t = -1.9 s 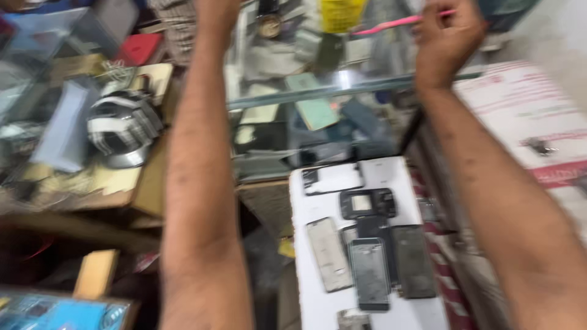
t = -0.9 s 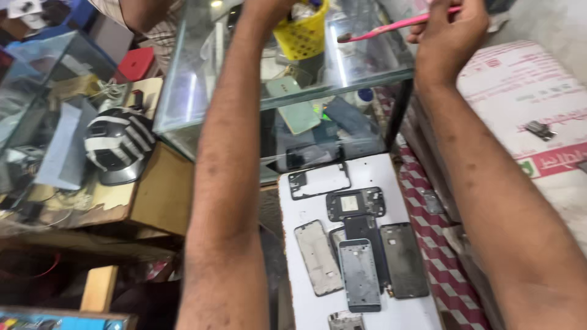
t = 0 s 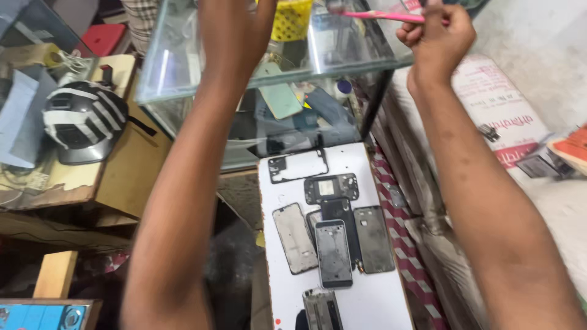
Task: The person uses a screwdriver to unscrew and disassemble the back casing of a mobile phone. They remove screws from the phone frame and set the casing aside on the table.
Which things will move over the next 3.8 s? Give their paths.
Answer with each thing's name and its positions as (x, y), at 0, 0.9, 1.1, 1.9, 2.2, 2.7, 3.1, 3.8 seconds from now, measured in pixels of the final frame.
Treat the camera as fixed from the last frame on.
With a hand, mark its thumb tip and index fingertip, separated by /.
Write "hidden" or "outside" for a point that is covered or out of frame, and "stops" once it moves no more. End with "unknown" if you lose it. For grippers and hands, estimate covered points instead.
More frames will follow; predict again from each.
pink toothbrush: (390, 16) outside outside (448, 293) (401, 255) (360, 266) (384, 258) (371, 267)
blue-grey phone housing: (334, 254) (334, 254) (334, 254) (334, 254) (334, 254) (334, 254) (348, 265) (296, 265)
dark grey metal phone panel: (374, 239) (374, 239) (374, 239) (374, 239) (374, 239) (374, 239) (374, 239) (369, 261)
left hand: (277, 28)/(258, 8) outside outside outside (318, 307)/(300, 277) (336, 309)/(323, 276) (343, 307)/(340, 290) (309, 308)/(301, 301)
right hand: outside/(428, 17) outside outside (449, 318)/(435, 311) (392, 277)/(402, 259) (356, 295)/(370, 263) (377, 283)/(391, 261) (363, 297)/(381, 268)

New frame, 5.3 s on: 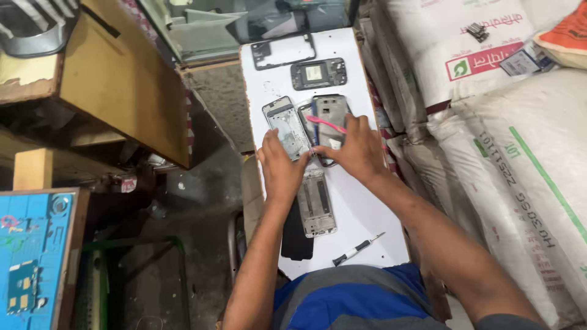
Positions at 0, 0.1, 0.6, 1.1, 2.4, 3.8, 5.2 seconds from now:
pink toothbrush: (328, 124) (326, 122) (379, 93) (372, 102) (442, 147) (435, 152) (443, 169)
blue-grey phone housing: (287, 129) (290, 126) (284, 123) (310, 135) (323, 119) (310, 117) (297, 113)
dark grey metal phone panel: (331, 124) (331, 122) (365, 100) (361, 117) (449, 137) (439, 145) (447, 158)
blue phone back cover with black inside: (316, 126) (316, 123) (355, 98) (347, 120) (446, 134) (436, 140) (440, 154)
thin black phone rim: (308, 134) (308, 134) (308, 134) (308, 134) (362, 88) (356, 101) (344, 100)
left hand: (308, 157)/(274, 130) (307, 151)/(271, 125) (286, 140)/(277, 128) (312, 144)/(295, 135) (335, 143)/(297, 109) (299, 146)/(287, 97) (287, 138)/(278, 92)
right hand: (317, 154)/(350, 118) (314, 152)/(349, 115) (350, 123)/(355, 115) (350, 125)/(355, 124) (423, 144)/(418, 139) (412, 156)/(407, 150) (424, 170)/(420, 165)

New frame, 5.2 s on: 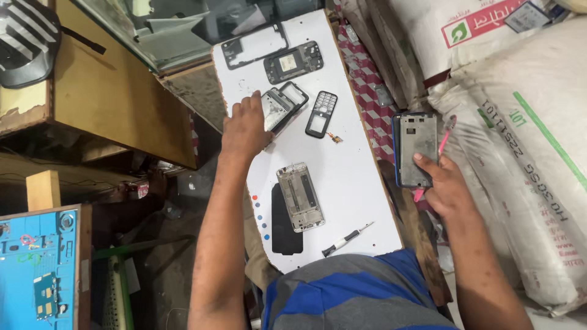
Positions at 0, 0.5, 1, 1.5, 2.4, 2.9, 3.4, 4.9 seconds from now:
blue-grey phone housing: (273, 112) (283, 99) (285, 106) (239, 107) (269, 112) stops
dark grey metal phone panel: (418, 149) (416, 149) (415, 151) (421, 152) (429, 153) (430, 153) (424, 155) (430, 153)
blue phone back cover with black inside: (397, 150) (394, 149) (393, 151) (403, 152) (411, 151) (411, 151) (402, 153) (409, 152)
black keypad phone faceplate: (321, 115) (321, 115) (321, 115) (321, 115) (319, 108) (311, 113) (305, 138) (271, 106)
left hand: (271, 137)/(254, 92) (279, 125)/(264, 80) (283, 132)/(268, 88) (242, 139)/(216, 90) (322, 133)/(308, 119) (307, 130)/(300, 116) (303, 155)/(296, 147) (283, 132)/(278, 123)
right hand: (417, 156)/(414, 150) (415, 157)/(411, 153) (414, 158)/(410, 150) (419, 157)/(411, 151) (427, 158)/(418, 148) (428, 159)/(421, 150) (423, 163)/(419, 152) (427, 161)/(426, 150)

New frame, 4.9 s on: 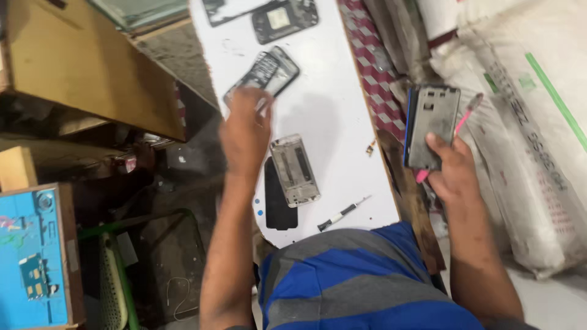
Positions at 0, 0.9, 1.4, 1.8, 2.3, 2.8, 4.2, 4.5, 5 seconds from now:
pink toothbrush: (453, 134) (471, 141) (452, 134) (437, 126) (359, 139) (353, 139) (375, 138) (372, 137) (346, 160)
dark grey metal phone panel: (434, 127) (463, 123) (432, 128) (409, 134) (331, 169) (329, 168) (336, 148) (329, 150) (282, 173)
blue phone back cover with black inside: (411, 126) (437, 119) (415, 117) (392, 123) (313, 155) (311, 156) (190, 199) (189, 203) (291, 173)
left hand: (274, 107)/(267, 96) (294, 221)/(299, 214) (183, 176)/(170, 171) (213, 165)/(212, 159) (303, 179)/(289, 150) (313, 175)/(298, 148) (199, 188)/(203, 170) (199, 190)/(205, 180) (283, 185)/(277, 179)
right hand: (430, 137)/(429, 124) (453, 134)/(451, 122) (436, 126)/(432, 117) (413, 131)/(409, 125) (341, 157)/(338, 150) (339, 152)/(333, 148) (382, 132)/(373, 146) (380, 135)/(376, 149) (337, 170)/(336, 153)

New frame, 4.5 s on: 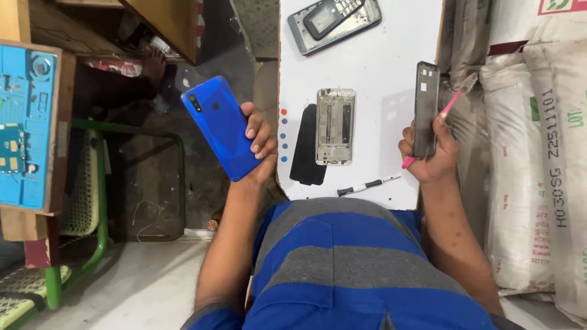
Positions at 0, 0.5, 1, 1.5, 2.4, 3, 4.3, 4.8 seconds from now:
pink toothbrush: (441, 117) (411, 131) (454, 181) (445, 105) (438, 106) (414, 6) outside outside
black and white screwdriver: (367, 185) (367, 185) (367, 185) (367, 185) (367, 185) (367, 185) (433, 154) (412, 143)
white-edged metal phone frame: (335, 126) (335, 126) (335, 126) (335, 126) (322, 114) (332, 120) (357, 121) (351, 146)
dark grey metal phone panel: (426, 110) (378, 116) (543, 80) (435, 94) (405, 74) stops
blue phone back cover with black inside: (223, 127) (346, 129) (519, 155) (394, 117) hidden hidden hidden hidden
left hand: (236, 118)/(248, 108) (335, 139)/(327, 131) (107, 168)/(158, 166) (338, 168)/(333, 127) (331, 157)/(320, 130) (329, 161)/(324, 137) (333, 168)/(325, 123) (345, 147)/(349, 132)
right hand: (442, 119)/(429, 133) (390, 141)/(390, 125) (513, 150)/(498, 140) (416, 120)/(423, 106) (414, 123)/(414, 92) (412, 28)/(410, 4) (403, 156)/(408, 131) (393, 135)/(382, 125)

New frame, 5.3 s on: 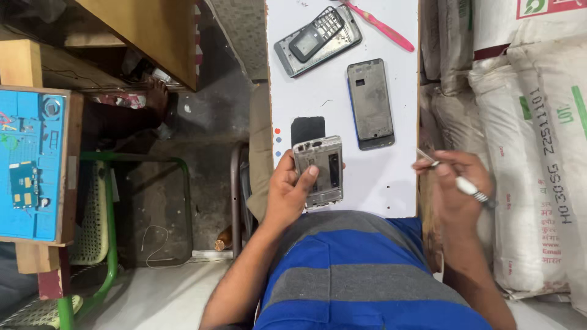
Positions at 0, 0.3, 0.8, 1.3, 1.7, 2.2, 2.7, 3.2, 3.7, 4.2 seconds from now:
black and white screwdriver: (460, 182) (393, 204) (391, 204) (399, 200) (396, 204) (395, 202) (404, 208) (404, 210) (413, 204) (415, 203)
white-edged metal phone frame: (319, 172) (333, 181) (341, 185) (343, 187) (340, 189) (346, 196) (337, 190) (341, 196) (332, 193) (341, 198)
left hand: (315, 167)/(317, 149) (327, 175)/(328, 155) (335, 182)/(338, 162) (335, 182)/(339, 166) (334, 184)/(339, 167) (340, 186)/(343, 171) (331, 185)/(335, 171) (337, 188)/(342, 173) (328, 182)/(333, 166) (336, 191)/(343, 177)
right hand: (441, 168)/(437, 160) (367, 190)/(374, 180) (359, 187)/(366, 177) (370, 182)/(377, 171) (364, 192)/(371, 179) (363, 184)/(371, 174) (369, 192)/(375, 186) (368, 189)/(374, 182) (376, 187)/(382, 180) (374, 190)/(379, 181)

